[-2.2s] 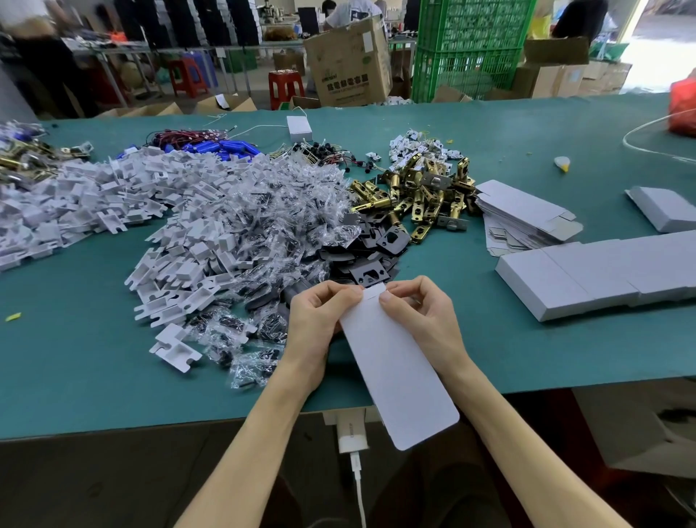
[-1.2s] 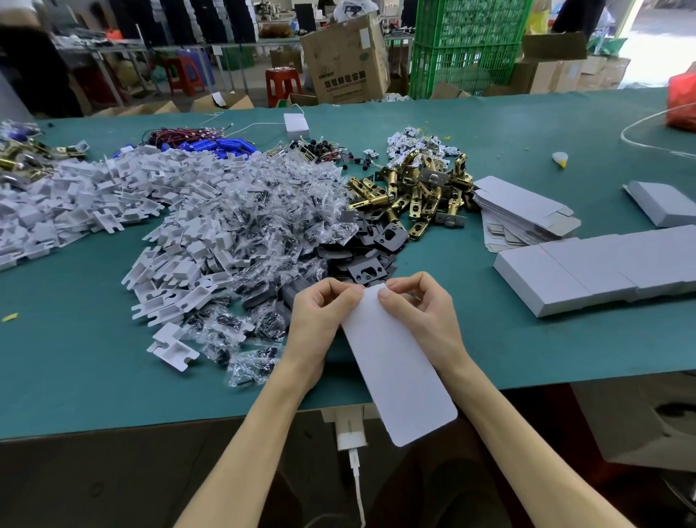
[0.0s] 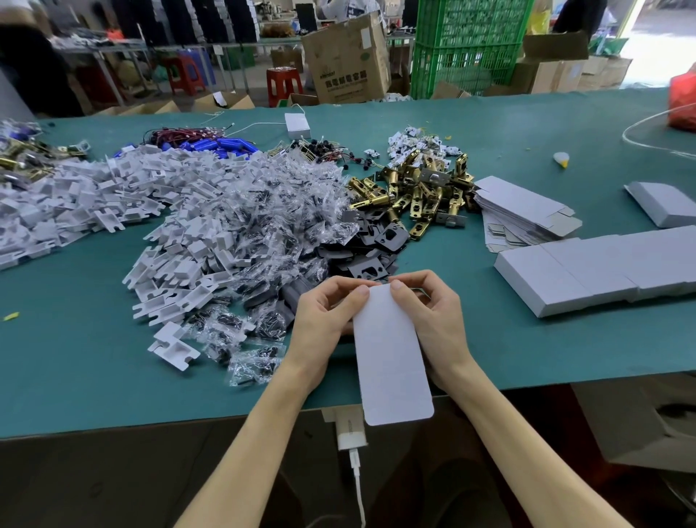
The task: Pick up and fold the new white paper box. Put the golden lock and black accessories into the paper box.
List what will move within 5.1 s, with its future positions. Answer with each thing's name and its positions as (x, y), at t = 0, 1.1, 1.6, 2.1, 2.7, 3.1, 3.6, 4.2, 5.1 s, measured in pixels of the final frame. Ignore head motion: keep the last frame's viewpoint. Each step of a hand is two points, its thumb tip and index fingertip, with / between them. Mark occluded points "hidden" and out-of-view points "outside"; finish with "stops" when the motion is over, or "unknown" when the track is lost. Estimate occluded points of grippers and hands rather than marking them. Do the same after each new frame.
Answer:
white paper box: (391, 351) (381, 259) (361, 271) (352, 271) (363, 278) (365, 278) (368, 278) (369, 275) (376, 271)
golden lock latch: hidden hidden hidden hidden hidden hidden hidden (447, 203) (416, 239)
left hand: (365, 291)/(371, 289) (379, 293)/(371, 283) (357, 284)/(356, 279) (345, 276)/(346, 281) (352, 278)/(352, 290) (354, 278)/(355, 288) (356, 280)/(357, 289) (356, 275)/(359, 287) (367, 280)/(364, 270)
right hand: (394, 284)/(394, 286) (412, 265)/(387, 272) (391, 274)/(377, 289) (391, 278)/(393, 272) (414, 247)/(411, 234) (414, 244)/(406, 223) (449, 238)/(458, 223) (435, 205)/(452, 218) (410, 225)/(424, 226)

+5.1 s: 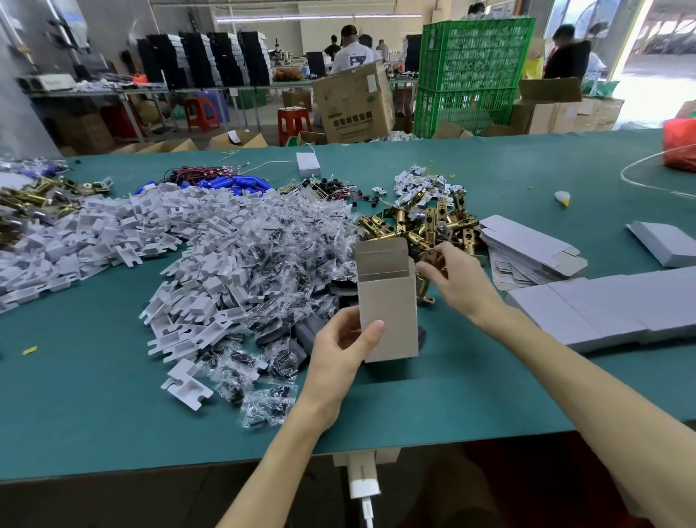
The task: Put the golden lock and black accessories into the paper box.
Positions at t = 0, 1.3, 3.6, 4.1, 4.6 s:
golden lock latch: (425, 278) (388, 265) hidden hidden hidden
white plastic insert: hidden hidden (216, 311) (395, 267) hidden
left hand: (380, 320)/(376, 309) (388, 333)/(382, 312) unknown
right hand: (419, 264)/(432, 265) (383, 270)/(380, 241) (211, 308)/(216, 307) (393, 252)/(393, 248) (398, 280)/(401, 277)

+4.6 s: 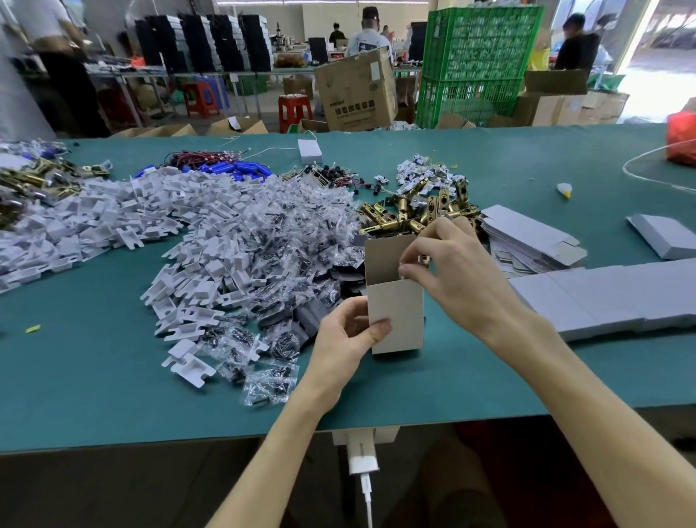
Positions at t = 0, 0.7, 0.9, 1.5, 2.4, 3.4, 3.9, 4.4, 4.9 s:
white paper box: (395, 307) (387, 308) (379, 305) stops
black strike plate: hidden (418, 322) (417, 321) (415, 317) (424, 309) (432, 310) (428, 272) (374, 241) (373, 265)
left hand: (387, 322)/(381, 301) (377, 317)/(371, 301) (372, 312)/(365, 299) (363, 310)/(361, 300) (363, 310)/(361, 299) (363, 310)/(360, 299) (364, 310)/(361, 299) (370, 313)/(365, 300) (371, 312)/(364, 299)
right hand: (401, 263)/(404, 261) (434, 263)/(428, 257) (408, 256)/(408, 235) (397, 321)/(406, 306) (424, 311)/(437, 295) (445, 310)/(444, 306) (443, 268)/(446, 270) (378, 232)/(378, 225) (371, 254)/(377, 254)

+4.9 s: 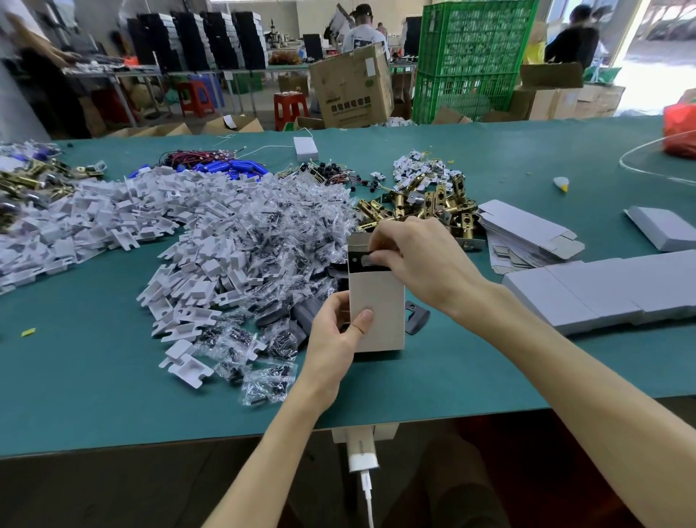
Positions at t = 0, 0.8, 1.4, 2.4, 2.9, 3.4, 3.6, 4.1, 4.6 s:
clear bag of black screws: hidden hidden hidden hidden hidden (345, 221) (368, 243) (379, 259) (382, 267)
left hand: (368, 309)/(362, 296) (370, 312)/(364, 298) (367, 312)/(364, 299) (356, 320)/(358, 323) (357, 318)/(357, 319) (366, 307)/(360, 295) stops
right hand: (367, 251)/(373, 251) (351, 286)/(377, 284) (392, 222)/(392, 229) (305, 295)/(292, 293) (307, 286)/(293, 273) (358, 208)/(353, 206) (384, 228)/(376, 226) (384, 250)/(373, 251) (393, 241)/(386, 244)

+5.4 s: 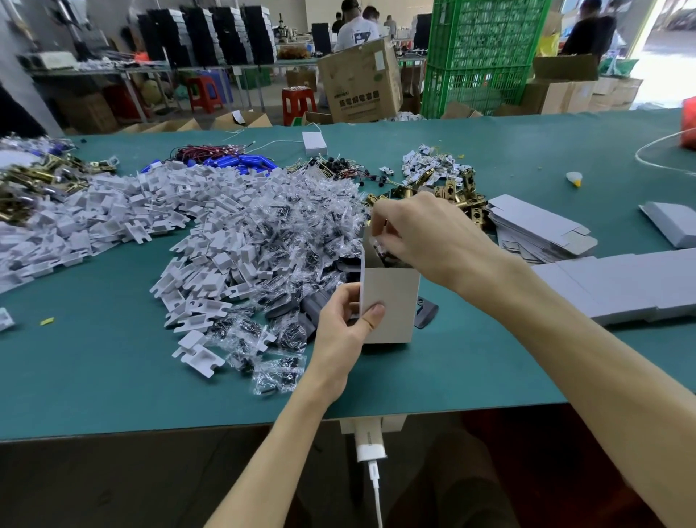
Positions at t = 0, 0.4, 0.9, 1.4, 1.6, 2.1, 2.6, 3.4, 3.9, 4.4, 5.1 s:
left hand: (382, 303)/(374, 291) (379, 304)/(371, 292) (377, 305)/(369, 291) (378, 303)/(371, 292) (377, 303)/(371, 290) (376, 303)/(370, 290) (378, 304)/(371, 291) (375, 298)/(355, 248) (378, 291)/(374, 271) (365, 234)/(365, 270) (365, 258)/(386, 258)
right hand: (380, 227)/(378, 230) (401, 231)/(391, 236) (383, 260)/(380, 259) (371, 271)/(390, 257) (371, 270)/(389, 256) (385, 252)/(380, 262) (372, 274)/(383, 261) (400, 283)/(418, 250) (397, 289)/(399, 273) (398, 289)/(399, 277) (398, 287)/(399, 266)

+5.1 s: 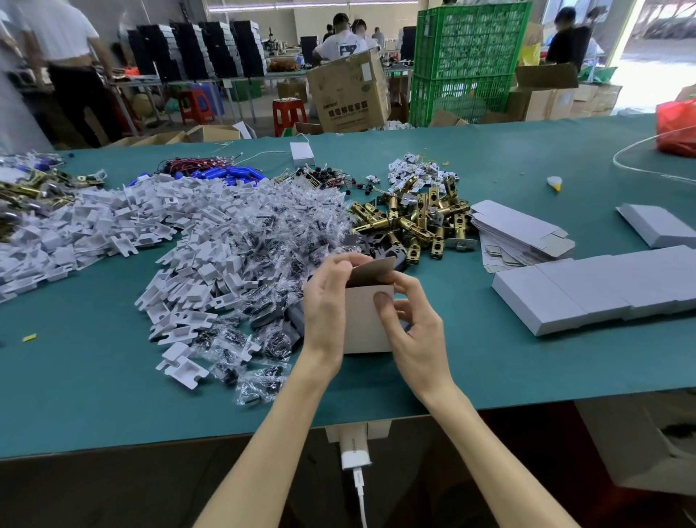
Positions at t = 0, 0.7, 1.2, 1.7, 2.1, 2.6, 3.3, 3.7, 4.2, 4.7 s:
left hand: (345, 265)/(366, 265) (364, 275)/(368, 271) (354, 270)/(361, 266) (361, 271)/(367, 273) (363, 270)/(366, 272) (362, 277)/(367, 278) (363, 280)/(371, 277) stops
right hand: (379, 293)/(378, 273) (378, 294)/(383, 267) (383, 292)/(386, 261) (393, 287)/(387, 263) (392, 286)/(383, 265) (393, 286)/(382, 270) stops

